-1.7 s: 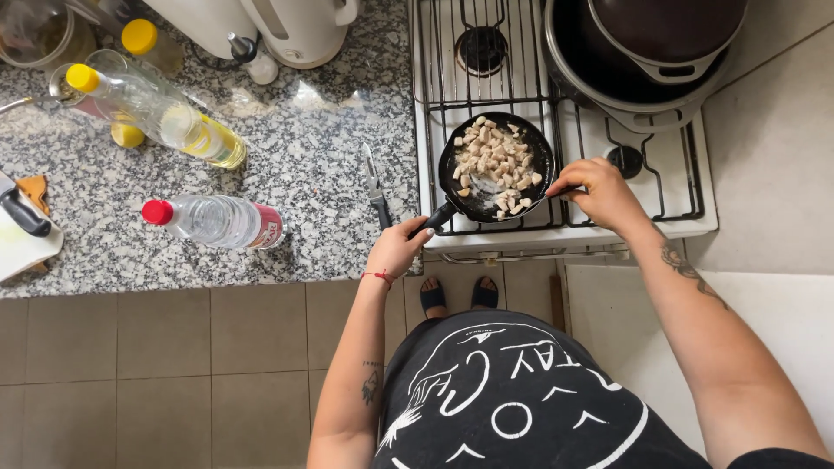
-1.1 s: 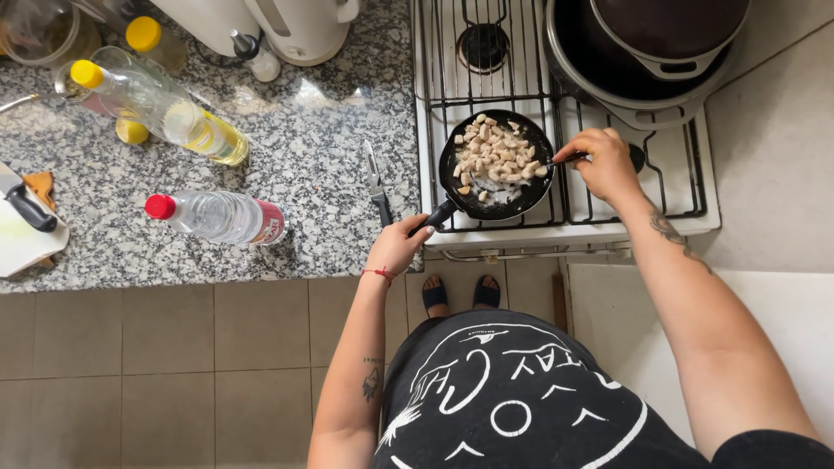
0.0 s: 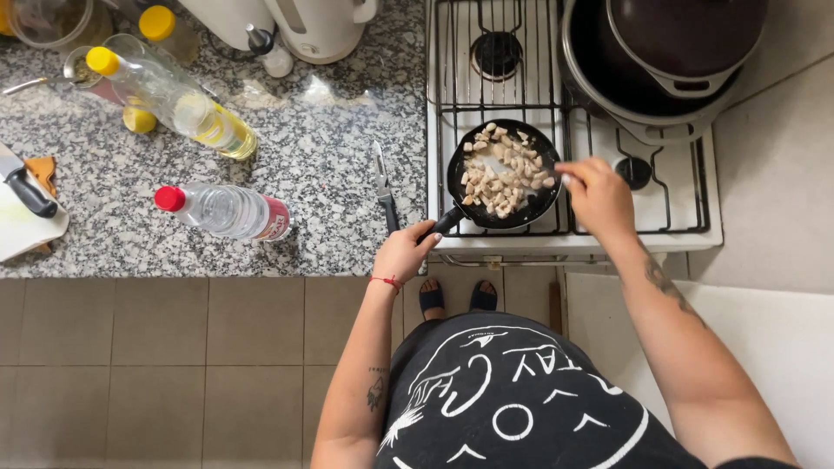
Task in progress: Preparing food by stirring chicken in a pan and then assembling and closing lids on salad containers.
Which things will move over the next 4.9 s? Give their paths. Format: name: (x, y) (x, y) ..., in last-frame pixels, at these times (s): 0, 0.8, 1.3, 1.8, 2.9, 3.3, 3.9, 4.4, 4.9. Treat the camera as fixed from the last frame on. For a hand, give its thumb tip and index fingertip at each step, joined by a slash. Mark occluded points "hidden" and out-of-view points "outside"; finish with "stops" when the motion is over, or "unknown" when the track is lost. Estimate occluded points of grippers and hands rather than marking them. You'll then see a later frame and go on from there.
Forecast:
fork with dark red handle: (542, 175) (523, 158) (517, 181) (556, 184) (564, 175) (542, 160) (491, 182) (353, 180) (325, 161)
left hand: (439, 236)/(434, 225) (440, 236)/(435, 224) (440, 236)/(435, 224) (440, 235)/(436, 224) (447, 231)/(439, 230) (445, 227)/(435, 221) (369, 285)/(361, 265) (274, 317)/(283, 320) (178, 272)/(166, 255)
right hand: (566, 181)/(555, 171) (541, 170)/(528, 160) (554, 184)/(538, 180) (577, 202)/(561, 190) (592, 195)/(581, 181) (562, 176)/(553, 164) (501, 191)/(484, 175) (371, 206)/(350, 195) (331, 252)/(321, 237)

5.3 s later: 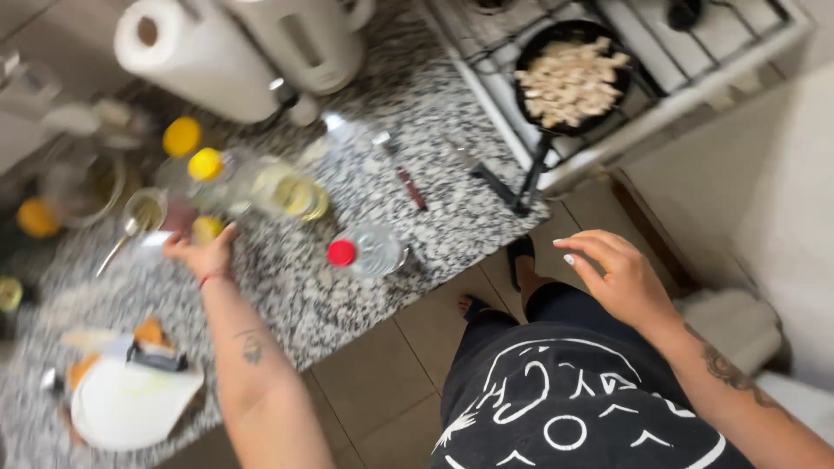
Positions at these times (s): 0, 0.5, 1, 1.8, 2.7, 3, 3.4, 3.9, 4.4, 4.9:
lemon half: (207, 231) (301, 303) (624, 149) (641, 12) outside outside outside outside outside outside
left hand: (232, 226)/(177, 234) (318, 295)/(260, 300) (666, 155)/(597, 121) (635, 24)/outside (617, 6)/outside outside outside outside outside outside
right hand: (568, 257)/(558, 246) (561, 266)/(546, 256) (625, 190)/(625, 128) (646, 37)/outside (632, 16)/outside (630, 10)/outside (650, 19)/outside (641, 18)/outside (638, 1)/outside (630, 13)/outside

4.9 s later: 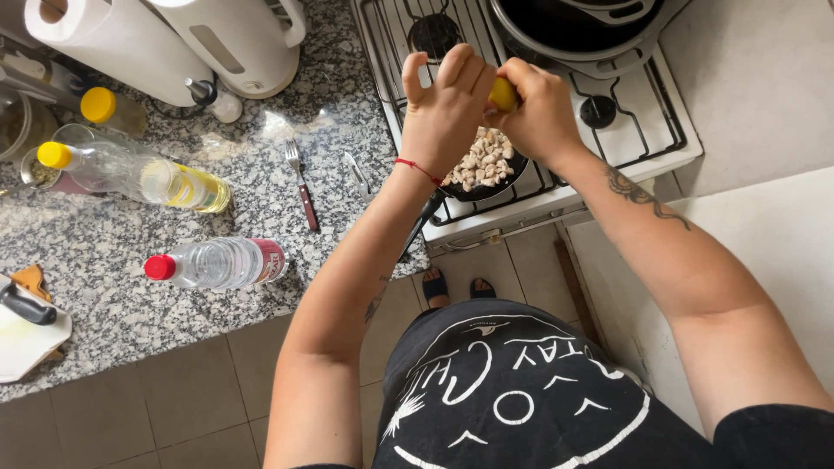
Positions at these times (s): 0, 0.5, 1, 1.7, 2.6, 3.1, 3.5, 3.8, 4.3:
lemon half: (502, 94) (508, 107) (454, 158) (293, 129) (293, 137) stops
left hand: (467, 81)/(477, 81) (485, 128)/(478, 55) (451, 197)/(455, 105) (313, 150)/(270, 107) (486, 319)/(477, 287) outside outside outside outside
right hand: (487, 112)/(497, 91) (490, 127)/(501, 98) (452, 167)/(448, 132) (536, 172)/(543, 157) (554, 170)/(526, 172) (331, 386)/(319, 373) outside outside outside

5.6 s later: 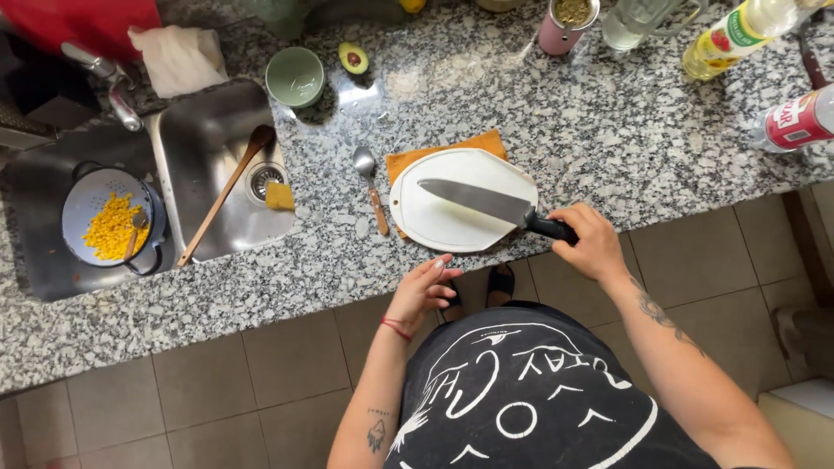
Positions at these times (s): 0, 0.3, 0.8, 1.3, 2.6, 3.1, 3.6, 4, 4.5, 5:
large chef's knife with black handle: (502, 208) (525, 204) (507, 177) (494, 155) hidden hidden hidden hidden hidden hidden
left hand: (442, 264)/(448, 259) (454, 250)/(457, 253) (453, 238)/(458, 244) (476, 258)/(479, 278) unknown
right hand: (556, 244)/(552, 218) (581, 242)/(577, 218) (573, 193)/(559, 170) (585, 190)/(573, 168) outside outside outside outside outside outside

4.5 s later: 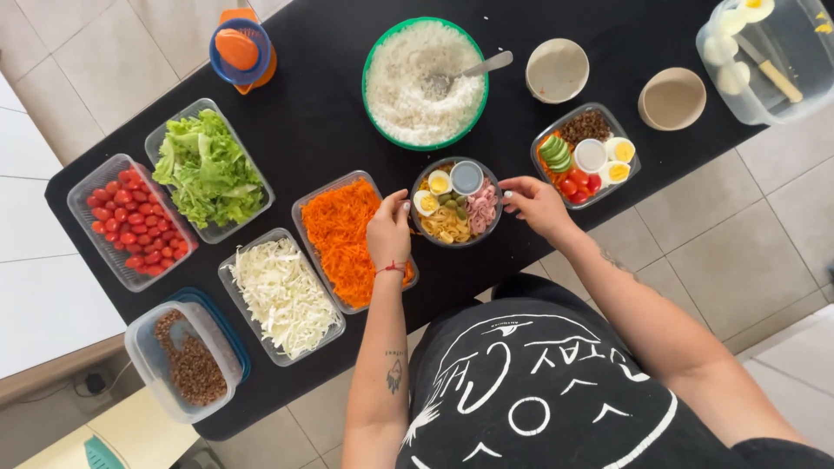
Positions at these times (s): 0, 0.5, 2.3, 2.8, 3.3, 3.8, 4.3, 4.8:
left hand: (405, 205)/(406, 192) (413, 210)/(414, 196) (484, 412)/(507, 401) (469, 468)/(486, 463) outside outside outside outside
right hand: (507, 195)/(500, 183) (507, 201)/(501, 187) (507, 264)/(500, 266) (433, 384)/(460, 382) (408, 435)/(436, 433) outside outside outside

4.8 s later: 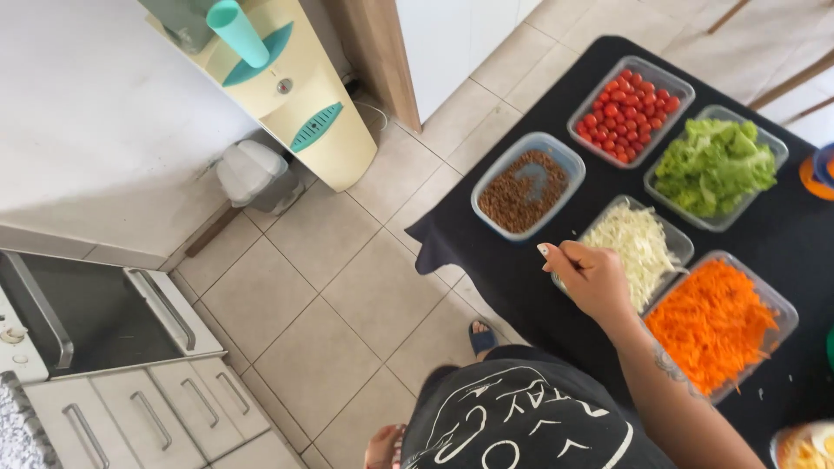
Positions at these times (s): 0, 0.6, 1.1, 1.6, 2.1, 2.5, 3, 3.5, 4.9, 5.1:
left hand: (404, 423)/(405, 426) (308, 311)/(312, 313) (262, 181)/(268, 186) (362, 128)/(365, 129) (404, 34)/(406, 43) (424, 24)/(423, 35) outside outside outside outside
right hand: (546, 249)/(576, 280) (390, 85)/(397, 104) outside/(375, 19) outside outside outside outside outside outside outside

